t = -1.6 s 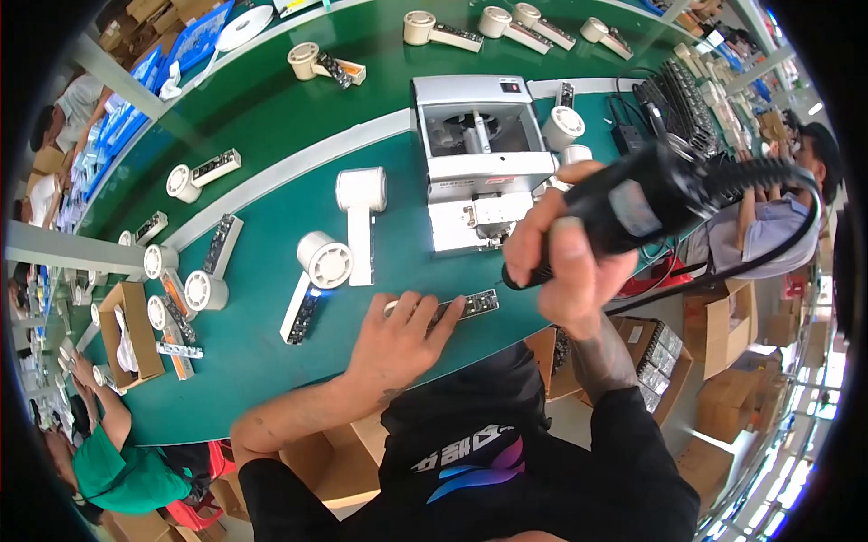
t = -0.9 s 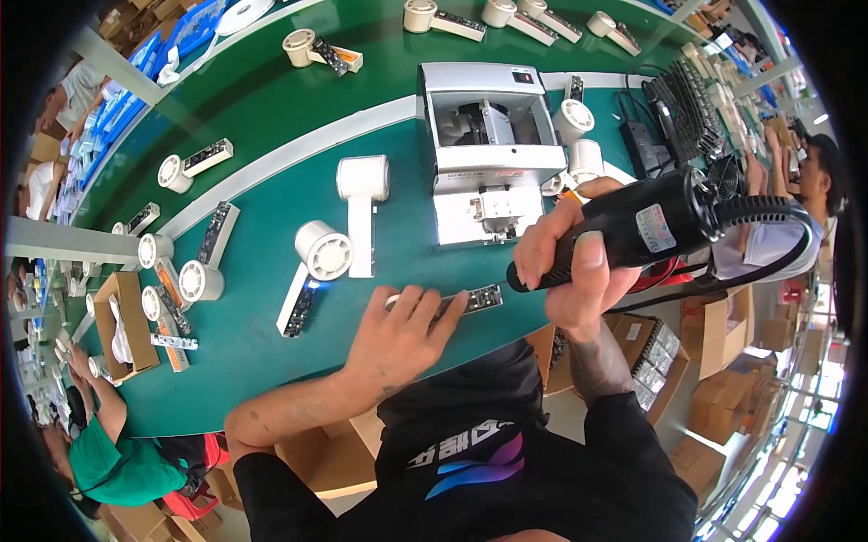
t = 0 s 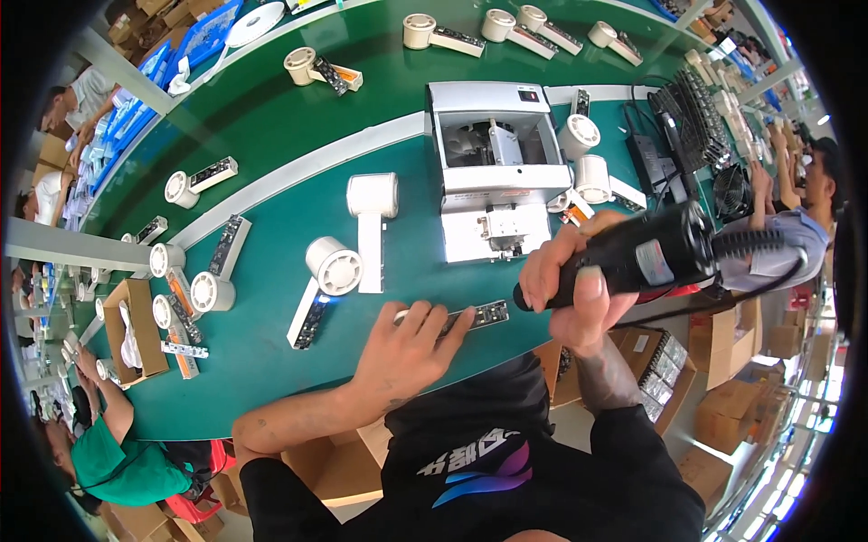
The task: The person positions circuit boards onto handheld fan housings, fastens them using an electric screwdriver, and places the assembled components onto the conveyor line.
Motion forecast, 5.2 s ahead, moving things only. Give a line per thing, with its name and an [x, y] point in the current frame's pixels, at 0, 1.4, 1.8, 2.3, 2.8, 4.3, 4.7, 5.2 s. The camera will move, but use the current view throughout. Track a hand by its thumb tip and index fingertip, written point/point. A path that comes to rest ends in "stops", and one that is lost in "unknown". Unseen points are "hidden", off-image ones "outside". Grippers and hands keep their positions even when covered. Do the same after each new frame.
black electric screwdriver: [629, 256] [643, 253] [628, 319] [592, 113] [519, 189] [612, 206] [555, 227] [548, 273]
white handheld fan housing with circuit board: [453, 320] [454, 318] [451, 318] [475, 314] [444, 326] [446, 310] [440, 317] [436, 314]
left hand: [437, 342]/[463, 311] [434, 339]/[468, 308] [431, 339]/[466, 308] [459, 344]/[474, 287] [437, 347]/[429, 302] [429, 339]/[433, 276] [432, 343]/[437, 290] [435, 342]/[436, 292]
right hand: [589, 280]/[581, 217] [605, 271]/[584, 216] [558, 322]/[564, 260] [522, 190]/[550, 130] [445, 276]/[475, 212] [527, 277]/[538, 167] [465, 308]/[474, 197] [462, 327]/[474, 278]

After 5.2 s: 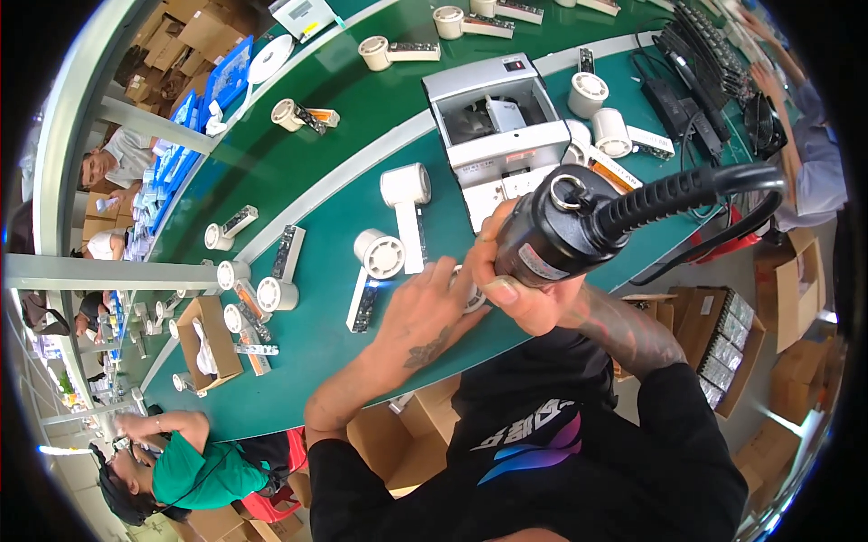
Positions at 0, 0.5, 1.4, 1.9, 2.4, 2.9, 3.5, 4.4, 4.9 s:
black electric screwdriver: [556, 228] [673, 237] [619, 231] [615, 230] [710, 195] [599, 155] [580, 173] [631, 107] [620, 178]
white handheld fan housing with circuit board: [477, 287] [352, 218] [265, 185] stops
white handheld fan housing with circuit board: [302, 117] [302, 117] [310, 129] [304, 129] [464, 311] [467, 291] [469, 292] [487, 280] [491, 282]
left hand: [482, 315]/[476, 267] [350, 244]/[331, 207] [309, 138]/[315, 125] [301, 140]/[305, 132] [443, 328]/[449, 312] [498, 302]/[492, 299] [492, 300]/[498, 272] [521, 285]/[509, 266] [501, 294]/[489, 284]
right hand: [482, 287]/[488, 242] [724, 223]/[682, 180] [639, 212]/[612, 205] [630, 210]/[606, 206] [745, 227]/[646, 106] [600, 210]/[534, 129] [579, 219]/[538, 151] [658, 174]/[547, 60] [640, 220]/[563, 145]

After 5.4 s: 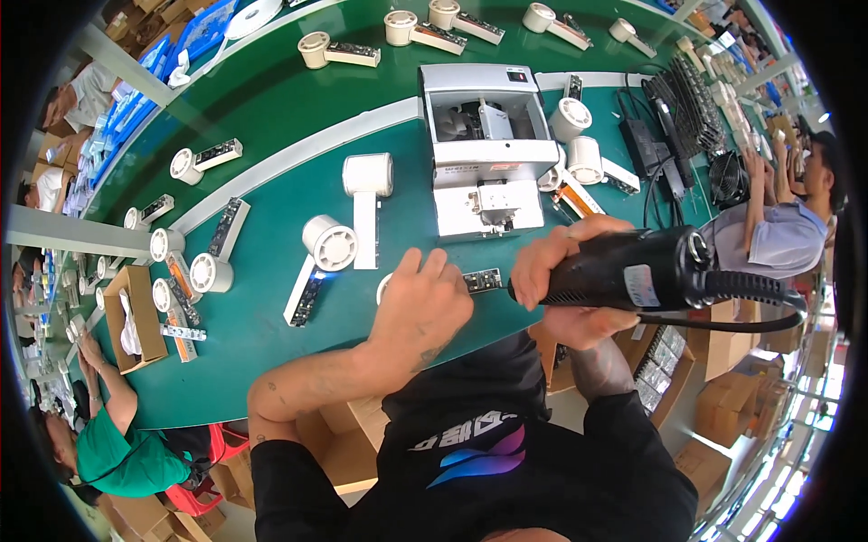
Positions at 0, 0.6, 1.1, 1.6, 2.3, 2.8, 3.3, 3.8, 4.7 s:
black electric screwdriver: [621, 271] [625, 261] [616, 281] [597, 131] [604, 126] [615, 134] [553, 185] [534, 212] [520, 259]
left hand: [452, 298]/[440, 288] [441, 302]/[440, 299] [441, 302]/[439, 296] [451, 320]/[452, 264] [420, 323]/[415, 267] [419, 323]/[415, 268] [424, 322]/[408, 298] [425, 323]/[409, 297] [432, 325]/[415, 296]
right hand: [619, 325]/[558, 208] [646, 326]/[580, 214] [627, 346]/[574, 232] [596, 186]/[529, 102] [621, 181]/[544, 94] [637, 190]/[554, 87] [574, 255]/[474, 155] [526, 284]/[457, 174] [452, 313]/[442, 230]

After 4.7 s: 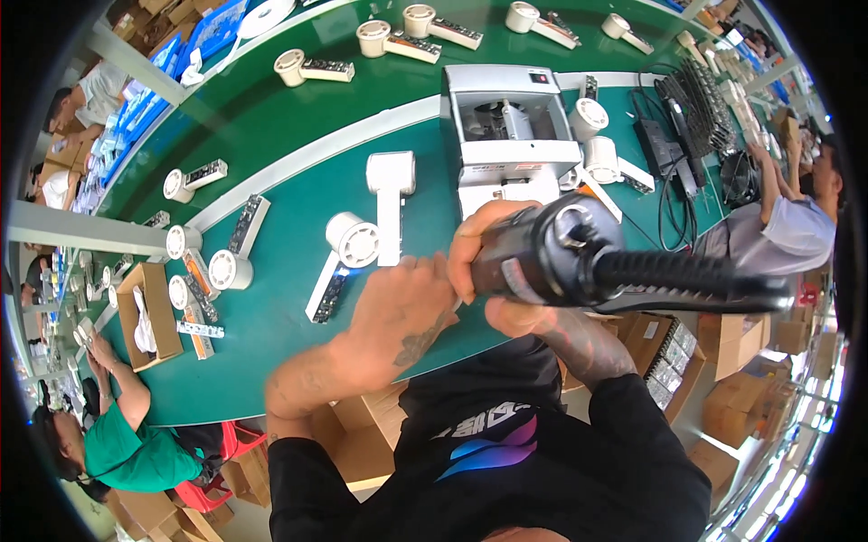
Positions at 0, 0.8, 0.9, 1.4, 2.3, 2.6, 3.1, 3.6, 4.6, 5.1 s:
black electric screwdriver: [542, 255] [617, 211] [608, 221] [589, 238] [614, 121] [608, 191] [567, 227] [568, 276] [639, 271] [592, 256]
white handheld fan housing with circuit board: [458, 290] [472, 285] [469, 287] [464, 287] [471, 284] [467, 285] [464, 287] [464, 291] [292, 157] [247, 146]
left hand: [453, 321]/[437, 293] [445, 318]/[438, 287] [446, 315]/[434, 296] [443, 317]/[427, 294] [438, 313]/[429, 300] [441, 315]/[431, 299] [441, 317]/[425, 301] [448, 312]/[429, 300] [267, 190]/[259, 147] [257, 111]/[262, 74]
right hand: [481, 306]/[466, 228] [644, 259]/[545, 147] [638, 284]/[527, 165] [609, 303]/[510, 185] [665, 168]/[580, 74] [650, 250]/[563, 133] [594, 292]/[505, 182] [564, 346]/[488, 230] [691, 277]/[652, 224] [631, 245]/[594, 224]

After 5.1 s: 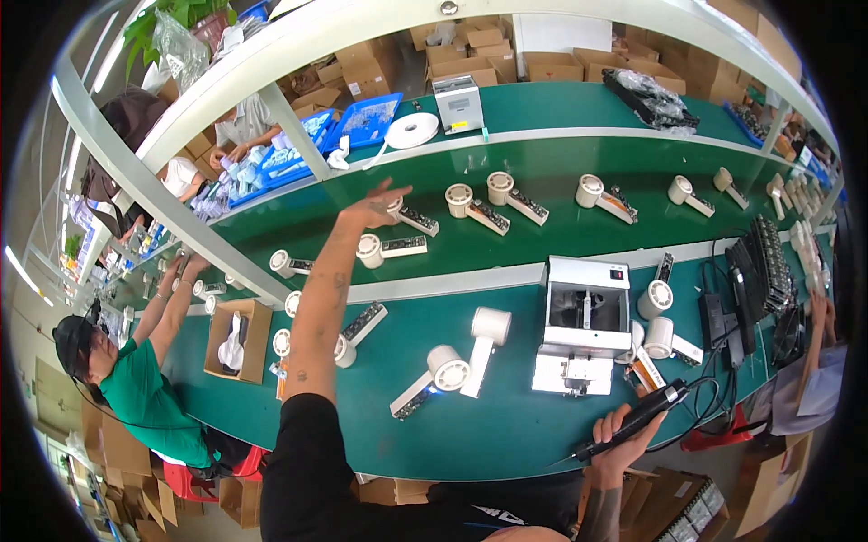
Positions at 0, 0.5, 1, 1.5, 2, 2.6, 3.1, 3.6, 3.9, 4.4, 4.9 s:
black electric screwdriver: [632, 420] [585, 412] [531, 441] [541, 438] [551, 436] [562, 431] [548, 445] stops
white handheld fan housing with circuit board: [408, 214] [450, 358] [494, 426] [505, 432] [518, 444] [521, 450] [517, 451] [515, 448] stops
left hand: [396, 222]/[407, 191] [419, 370]/[429, 333] [485, 451]/[497, 432] [498, 455]/[504, 442] [500, 450]/[508, 437] [507, 451]/[514, 438] [498, 457]/[512, 443] [496, 459]/[497, 444] [485, 480]/[501, 454] stops
right hand: [667, 414]/[642, 393] [549, 439]/[574, 402] [542, 455]/[548, 428] [550, 454]/[557, 426] [549, 453]/[562, 427] [548, 457]/[573, 418] [541, 465]/[559, 439] stops

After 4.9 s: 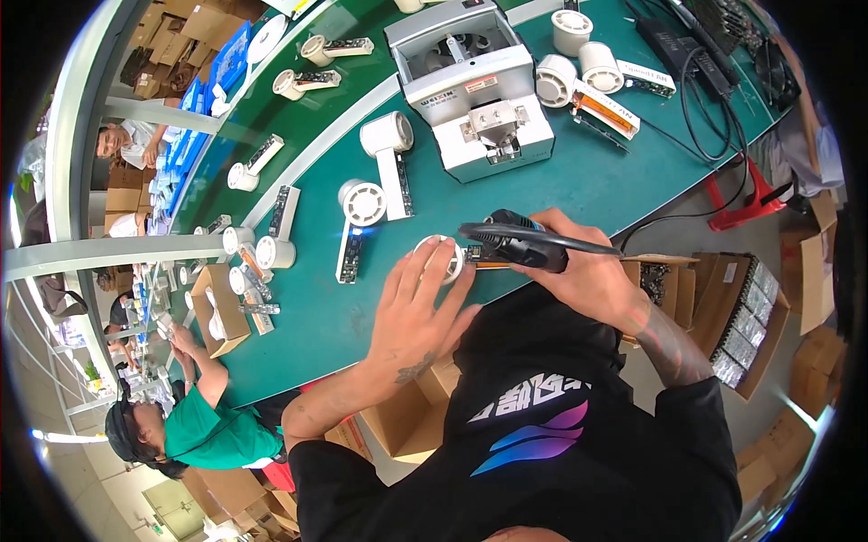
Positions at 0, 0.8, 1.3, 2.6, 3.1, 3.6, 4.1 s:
black electric screwdriver: [522, 241] [500, 255] [556, 220] [496, 4] [544, 73] [549, 94] [533, 98]
white handheld fan housing with circuit board: [472, 256] [460, 256] [486, 256] [473, 230] stops
left hand: [469, 310]/[468, 271] [466, 287]/[478, 268] [471, 275]/[484, 257] [466, 260]/[486, 226] stops
right hand: [522, 266]/[532, 228] [531, 258]/[525, 238] [536, 263]/[545, 225] [446, 53]/[468, 28] [500, 108]/[502, 79] [509, 130]/[506, 82] [490, 146]/[499, 102]

